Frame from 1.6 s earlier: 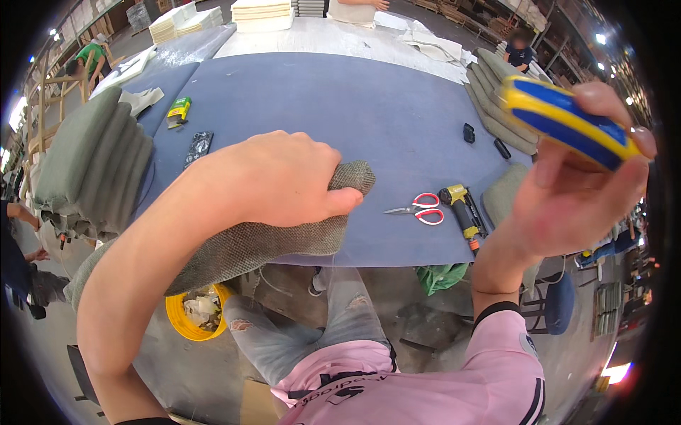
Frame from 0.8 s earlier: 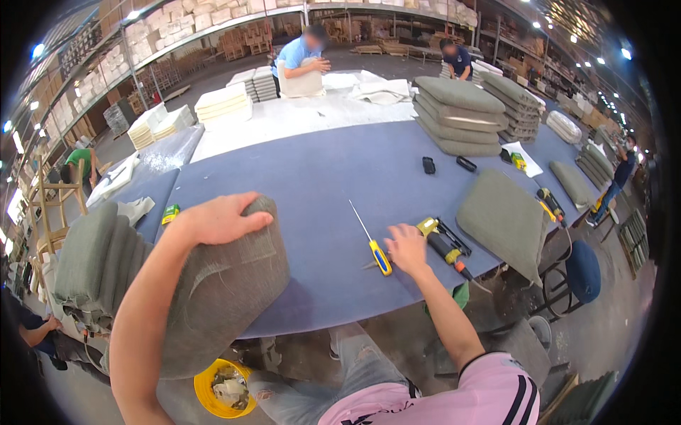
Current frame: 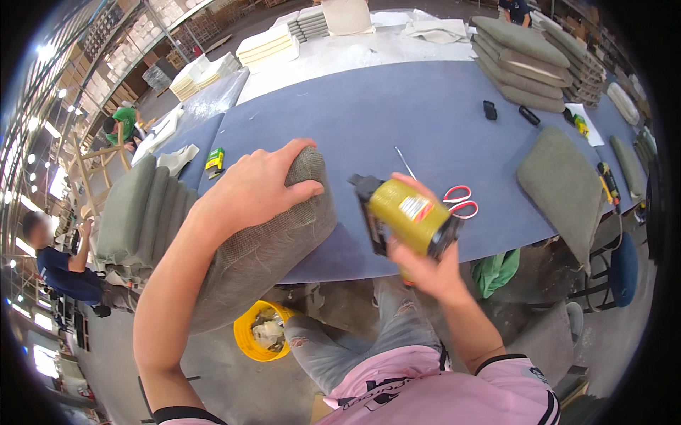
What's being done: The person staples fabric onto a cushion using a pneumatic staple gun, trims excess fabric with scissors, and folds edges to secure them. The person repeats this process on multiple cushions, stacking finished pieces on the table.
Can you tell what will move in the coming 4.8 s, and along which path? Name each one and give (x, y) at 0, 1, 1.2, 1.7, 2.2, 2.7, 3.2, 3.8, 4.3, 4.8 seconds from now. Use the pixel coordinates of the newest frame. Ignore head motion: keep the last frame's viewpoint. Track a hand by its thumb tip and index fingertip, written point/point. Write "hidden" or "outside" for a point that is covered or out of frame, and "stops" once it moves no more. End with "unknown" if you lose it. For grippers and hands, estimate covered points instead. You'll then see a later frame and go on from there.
olive green fabric seat cushion: (261, 246) (280, 268) (294, 304) (329, 268) (329, 284) (330, 280) (324, 278) (285, 230) (317, 234) (314, 229)
yellow and black pneumatic staple gun: (406, 218) (385, 235) (455, 226) (492, 192) stops
left hand: (310, 187)/(306, 147) (312, 218)/(320, 175) (346, 243)/(358, 217) (311, 184)/(296, 173) (328, 188)/(313, 189) (319, 191)/(307, 197) (304, 177)/(295, 186) (231, 314)/(240, 284) (333, 295)/(330, 281) (355, 306)/(341, 288)
right hand: (395, 242)/(403, 182) (388, 258)/(397, 181) (449, 245)/(460, 198) (534, 360)/(453, 319) (514, 424)/(358, 398) (550, 297)/(512, 297) (401, 308)/(399, 315) (426, 203)/(425, 173) (380, 305)/(374, 312) (360, 290)/(367, 303)

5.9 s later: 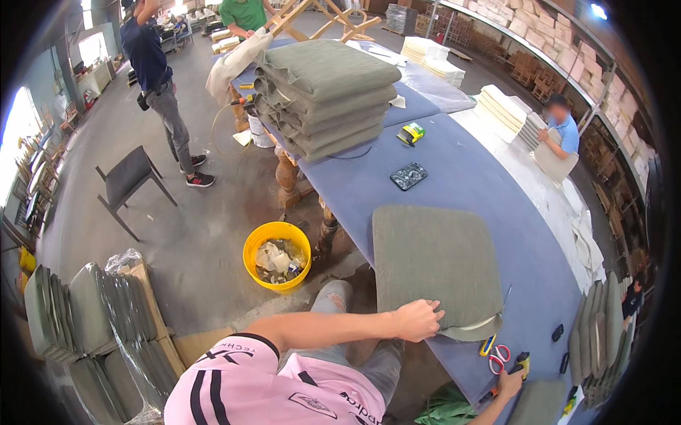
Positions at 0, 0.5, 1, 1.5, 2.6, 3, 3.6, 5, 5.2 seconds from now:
olive green fabric seat cushion: (436, 266) (444, 271) (451, 277) (451, 278) (438, 276) (441, 281) (440, 280) (447, 283) (442, 286)
yellow and black pneumatic staple gun: (516, 372) (467, 395) (423, 370) (421, 364) (507, 386) (507, 386) (503, 387) (434, 379) (434, 391)
left hand: (430, 337)/(426, 327) (429, 334)/(420, 330) (432, 328)/(420, 327) (429, 328)/(416, 328) (445, 331)/(439, 326) (424, 341)/(438, 328) (446, 330)/(436, 320) (432, 329)/(424, 319) (433, 349)/(436, 337)
right hand: (508, 374)/(527, 370) (451, 403)/(458, 395) (398, 380)/(416, 368) (400, 376)/(419, 364) (435, 339)/(418, 346) (436, 339)/(422, 349) (485, 393)/(509, 386) (414, 389)/(433, 374) (412, 402)/(431, 390)

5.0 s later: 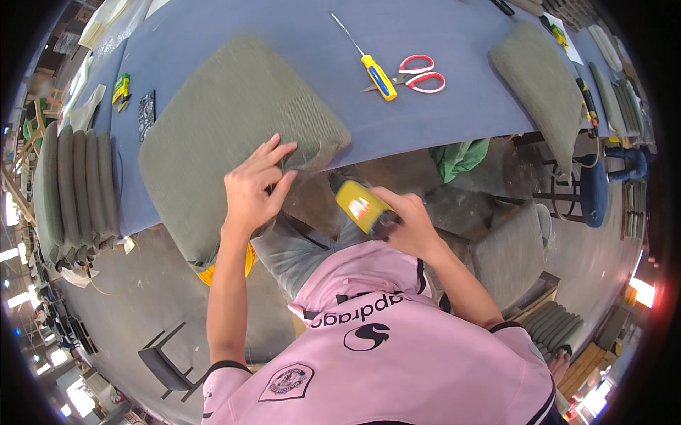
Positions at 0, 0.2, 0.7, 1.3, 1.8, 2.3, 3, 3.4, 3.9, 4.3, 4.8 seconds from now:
yellow and black pneumatic staple gun: (364, 206) (387, 206) (371, 177) (372, 170) (369, 177) (369, 174) (362, 174) (360, 184) (354, 188) (346, 191) (371, 188)
left hand: (295, 172)/(276, 181) (327, 179)/(310, 170) (334, 130)/(309, 137) (340, 134)/(316, 137) (329, 138)/(317, 141) (324, 145)/(309, 148) (321, 147)/(304, 148) (318, 151)/(298, 156) (309, 153)/(294, 156) (312, 152)/(300, 155) (319, 144)/(308, 142)
right hand: (373, 223)/(364, 192) (393, 227)/(390, 199) (366, 202)/(368, 174) (366, 192)/(369, 173) (362, 198)/(368, 176) (358, 198)/(363, 175) (354, 196)/(359, 180) (356, 209)/(359, 181) (349, 214)/(352, 181) (348, 217)/(349, 183) (370, 208)/(370, 183)

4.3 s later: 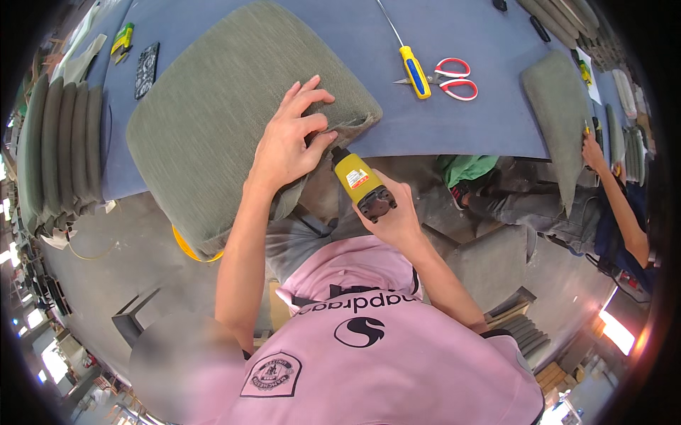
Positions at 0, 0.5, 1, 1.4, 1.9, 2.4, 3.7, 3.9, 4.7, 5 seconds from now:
yellow and black pneumatic staple gun: (363, 184) (382, 180) (364, 181) (359, 181) (367, 178) (359, 176) (349, 185) (350, 187) (345, 196) (340, 187)
left hand: (330, 135)/(316, 136) (339, 128)/(328, 123) (322, 137)/(297, 131) (328, 130)/(310, 129) (323, 139)/(302, 133) (329, 129)/(311, 131) (307, 148)/(287, 141) (315, 148)/(292, 142) (298, 160)/(278, 151) (300, 159)/(278, 153)
right hand: (356, 209)/(363, 174) (379, 202)/(384, 176) (360, 207)/(366, 177) (356, 206)/(359, 174) (360, 197)/(370, 168) (355, 194)/(360, 166) (340, 212)/(350, 174) (343, 209)/(349, 182) (339, 218)/(344, 183) (329, 215)/(340, 182)

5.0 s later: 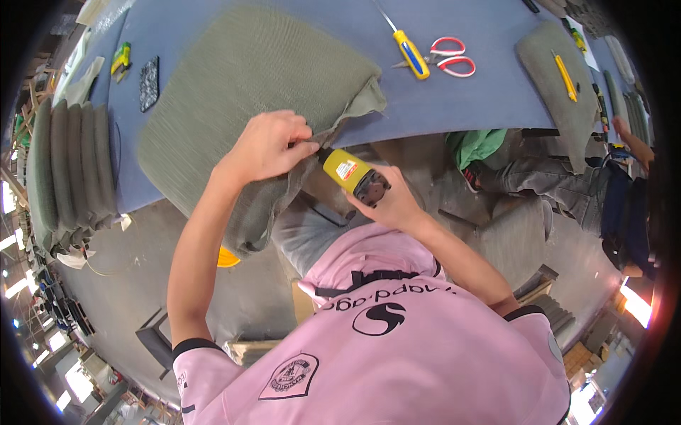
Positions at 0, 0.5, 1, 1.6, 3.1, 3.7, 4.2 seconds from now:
olive green fabric seat cushion: (250, 108) (253, 116) (248, 115) (253, 105) (270, 105) (268, 102) (264, 103)
yellow and black pneumatic staple gun: (354, 175) (354, 185) (344, 192) (383, 187) (369, 171) stops
left hand: (312, 151)/(291, 147) (305, 162)/(286, 156) (308, 158)/(288, 153) (334, 114)/(312, 120) (312, 148)/(286, 142) (308, 156)/(284, 149) (314, 163)/(291, 156)
right hand: (346, 204)/(354, 170) (345, 208)/(356, 175) (345, 211)/(343, 185) (374, 210)/(382, 184) (372, 195)/(368, 156) (369, 201)/(367, 160) (364, 200)/(365, 159)

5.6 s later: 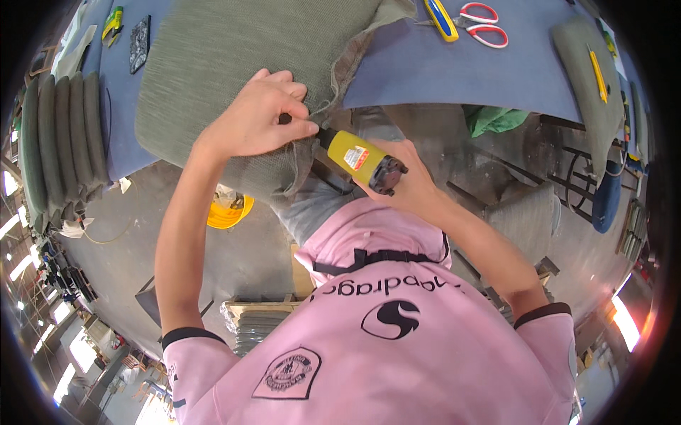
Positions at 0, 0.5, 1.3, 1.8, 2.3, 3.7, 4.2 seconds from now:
olive green fabric seat cushion: (255, 69) (259, 69) (268, 56) (268, 54) (272, 45) (260, 57) (262, 53)
yellow and black pneumatic staple gun: (364, 160) (357, 165) (403, 153) (387, 155) (377, 148) (381, 173) (366, 176)
left hand: (303, 133)/(275, 126) (301, 129)/(274, 125) (327, 128)/(296, 123) (318, 126)/(285, 115) (323, 131)/(292, 130) (311, 146)/(277, 141) (314, 151)/(281, 145)
right hand: (362, 192)/(362, 147) (360, 189)/(360, 148) (403, 179)/(406, 139) (396, 184)/(387, 140) (385, 175)/(385, 140) (386, 202)/(381, 163) (378, 199)/(372, 165)

